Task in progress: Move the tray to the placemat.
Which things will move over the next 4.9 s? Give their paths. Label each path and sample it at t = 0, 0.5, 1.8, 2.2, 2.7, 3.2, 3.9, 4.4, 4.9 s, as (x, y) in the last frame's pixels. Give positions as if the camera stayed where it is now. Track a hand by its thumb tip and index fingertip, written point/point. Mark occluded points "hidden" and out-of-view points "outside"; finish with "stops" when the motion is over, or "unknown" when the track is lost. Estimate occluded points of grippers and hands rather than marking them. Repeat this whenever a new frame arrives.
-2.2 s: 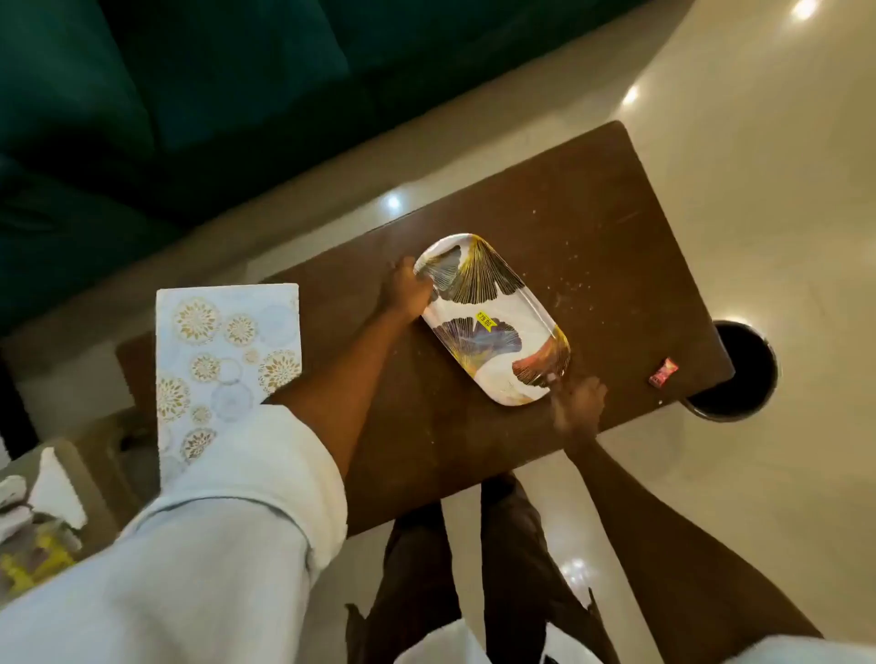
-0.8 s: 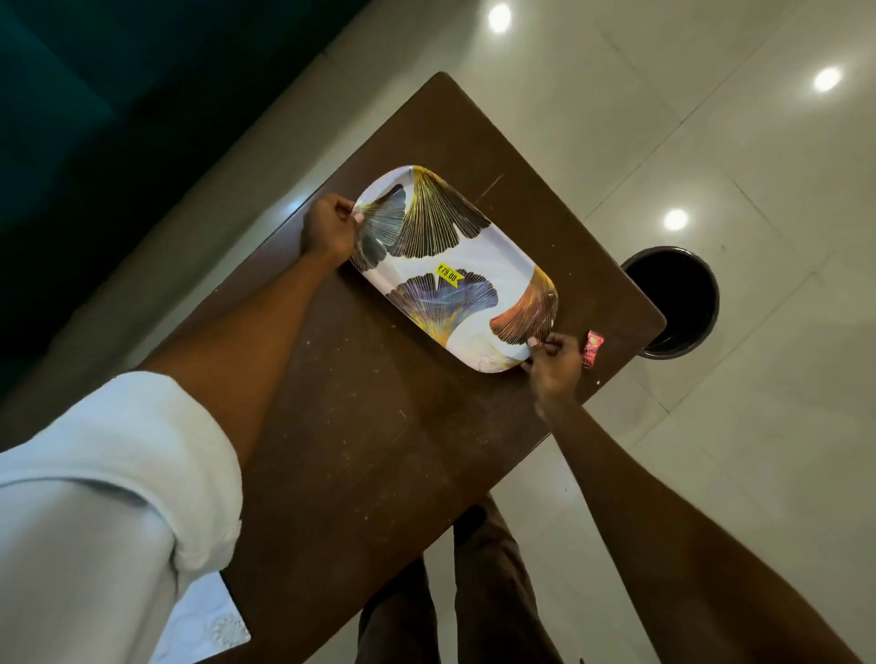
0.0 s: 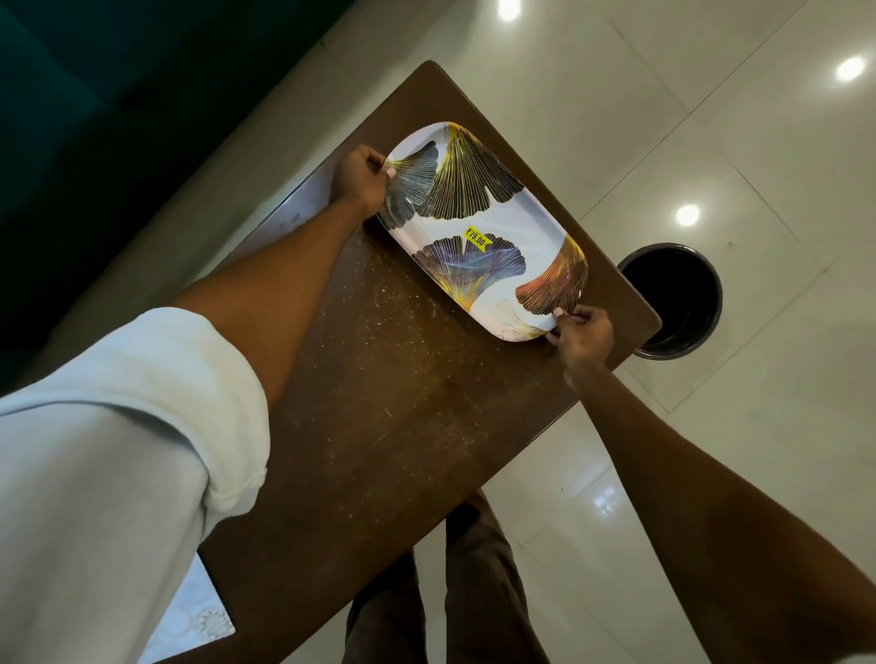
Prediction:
white placemat with gold circles: (189, 619) (189, 619) (52, 580) (74, 552) (183, 473) (240, 452) (253, 451) (259, 449) (261, 448)
left hand: (388, 169)/(382, 166) (301, 267)/(291, 270) (147, 577)/(93, 626) (157, 575)/(78, 604) (220, 535)/(133, 503) (252, 523)/(172, 481) (259, 529)/(179, 487) stops
right hand: (560, 312)/(575, 313) (506, 303)/(535, 288) (110, 518)/(43, 488) (125, 512)/(78, 456) (243, 467)/(233, 394) (296, 464)/(297, 390) (302, 468)/(303, 395) stops

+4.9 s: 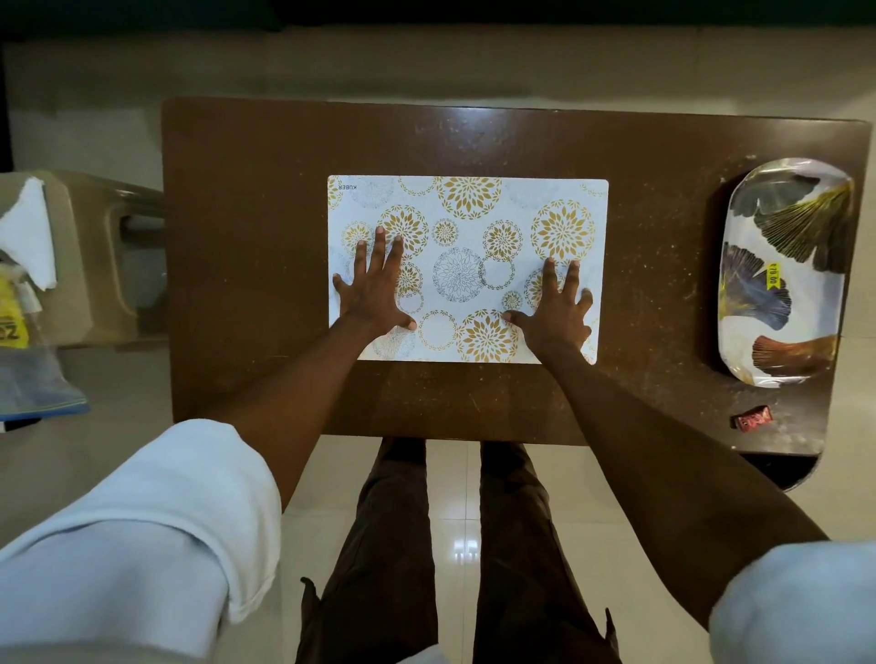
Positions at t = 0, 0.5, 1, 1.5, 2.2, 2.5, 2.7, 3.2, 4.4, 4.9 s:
ginkgo leaf patterned tray: (784, 272) (784, 272) (784, 272) (785, 279) (758, 271) (646, 254) (559, 251) (466, 281) (468, 271) (468, 272)
left hand: (420, 327)/(395, 241) (561, 235)/(536, 162) (795, 227)/(792, 182) (820, 201)/(816, 165) (759, 166)/(750, 151) (580, 174)/(567, 171) (464, 200)/(451, 195) (368, 269)/(352, 271) (372, 256)/(352, 257) (371, 261)/(350, 260)
right hand: (504, 311)/(553, 261) (647, 290)/(708, 270) (787, 384)/(794, 409) (772, 384)/(773, 399) (757, 376)/(767, 383) (715, 337)/(727, 336) (655, 305)/(665, 296) (570, 292)/(576, 277) (570, 282)/(579, 267) (575, 283)/(595, 267)

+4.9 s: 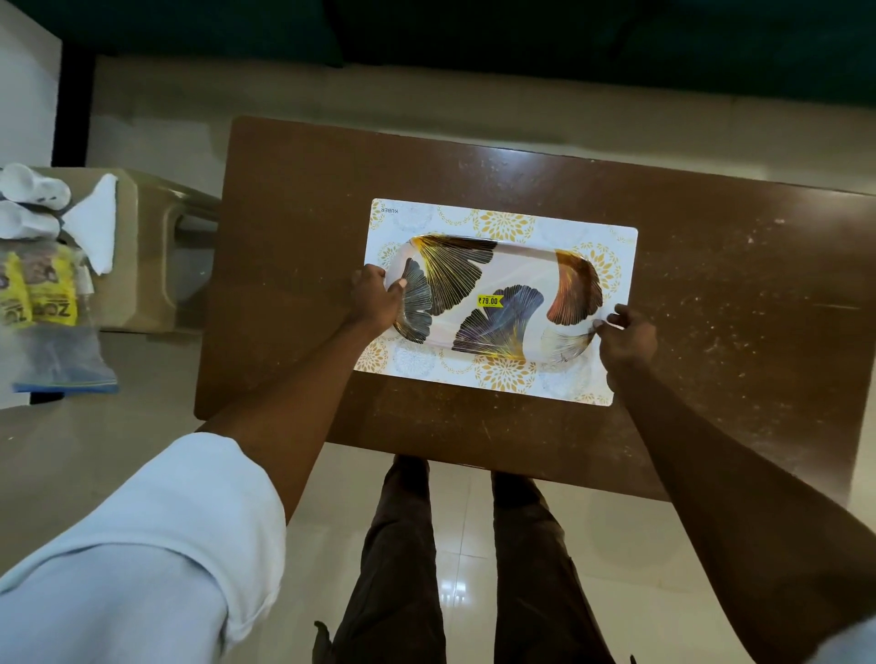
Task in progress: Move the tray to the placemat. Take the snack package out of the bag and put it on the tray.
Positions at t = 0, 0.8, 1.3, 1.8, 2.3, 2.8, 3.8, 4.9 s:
clear zip bag with blue seal: (55, 318) (55, 318) (55, 318) (55, 318) (55, 318) (43, 310) outside hidden
left hand: (403, 279)/(383, 277) outside unknown
right hand: (598, 322)/(619, 309) (437, 166)/(473, 85) unknown

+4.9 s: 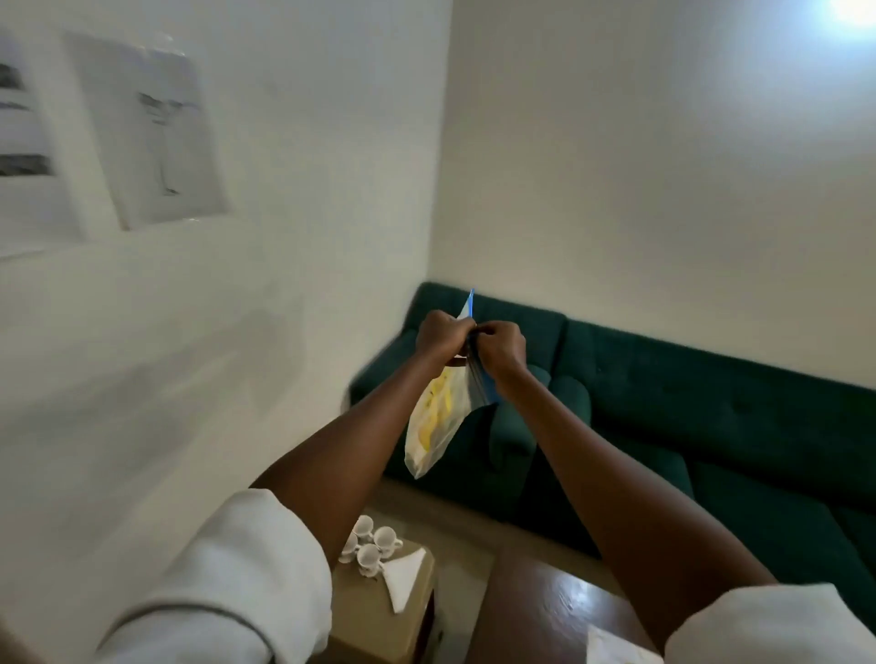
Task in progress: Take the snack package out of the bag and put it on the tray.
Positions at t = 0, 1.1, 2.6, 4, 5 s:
clear zip bag with blue seal: (446, 397) (866, 532) (825, 557) outside outside
yellow ZOFF snack twin pack: (437, 408) (868, 548) (858, 545) (661, 644) outside
left hand: (481, 331)/(477, 345) outside (863, 498)/(867, 515) outside outside
right hand: (485, 345)/(474, 343) outside outside (680, 637)/(685, 651) outside

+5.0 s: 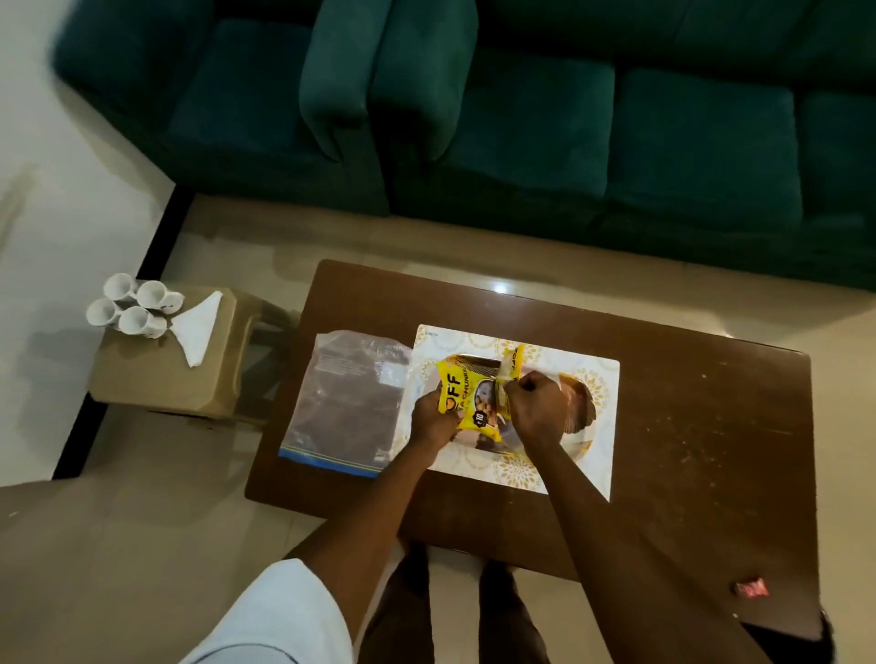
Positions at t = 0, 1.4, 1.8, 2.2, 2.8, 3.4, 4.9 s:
clear zip bag with blue seal: (348, 404) (348, 404) (348, 404) (348, 404) (348, 404) (348, 404) (383, 334)
yellow ZOFF snack twin pack: (482, 393) (460, 397) (461, 391) (459, 394) stops
left hand: (457, 424)/(454, 410) (447, 367)/(435, 363) (437, 360)/(438, 350) (434, 378)/(428, 378) (439, 380)/(431, 377) (388, 368)/(381, 370) (277, 319)/(275, 312)
right hand: (513, 389)/(512, 400) (495, 382)/(491, 384) (487, 377)/(492, 373) (490, 387)/(493, 388) (492, 392)/(497, 387) (433, 384)/(440, 388) (458, 297)/(467, 284)

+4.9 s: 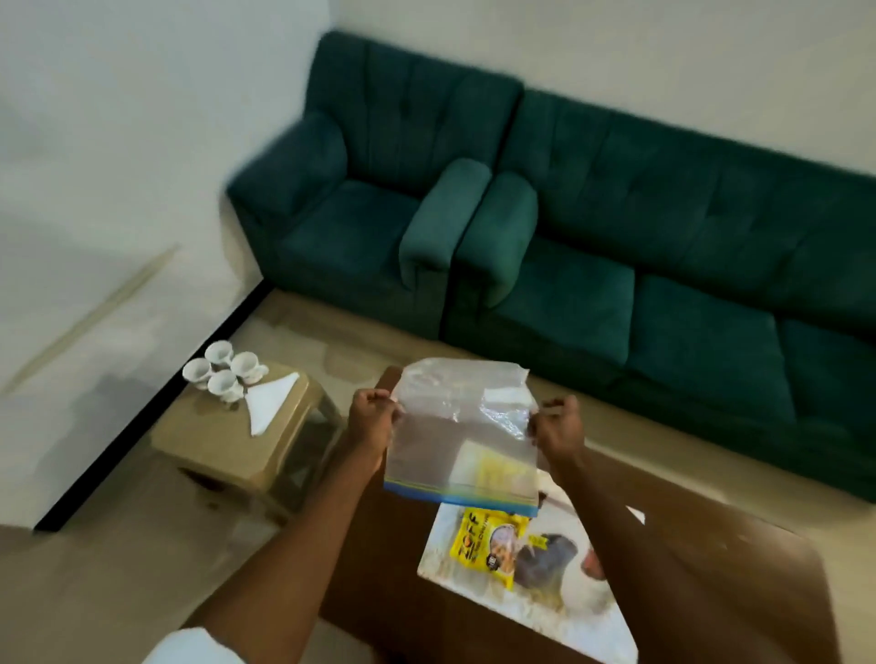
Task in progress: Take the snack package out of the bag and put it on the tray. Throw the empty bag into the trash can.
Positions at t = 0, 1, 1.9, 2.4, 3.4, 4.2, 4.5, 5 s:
clear zip bag with blue seal: (463, 435) outside outside outside outside outside outside outside
left hand: (393, 404)/(389, 398) outside outside outside outside outside outside outside
right hand: (537, 417)/(546, 408) outside outside outside outside outside outside outside

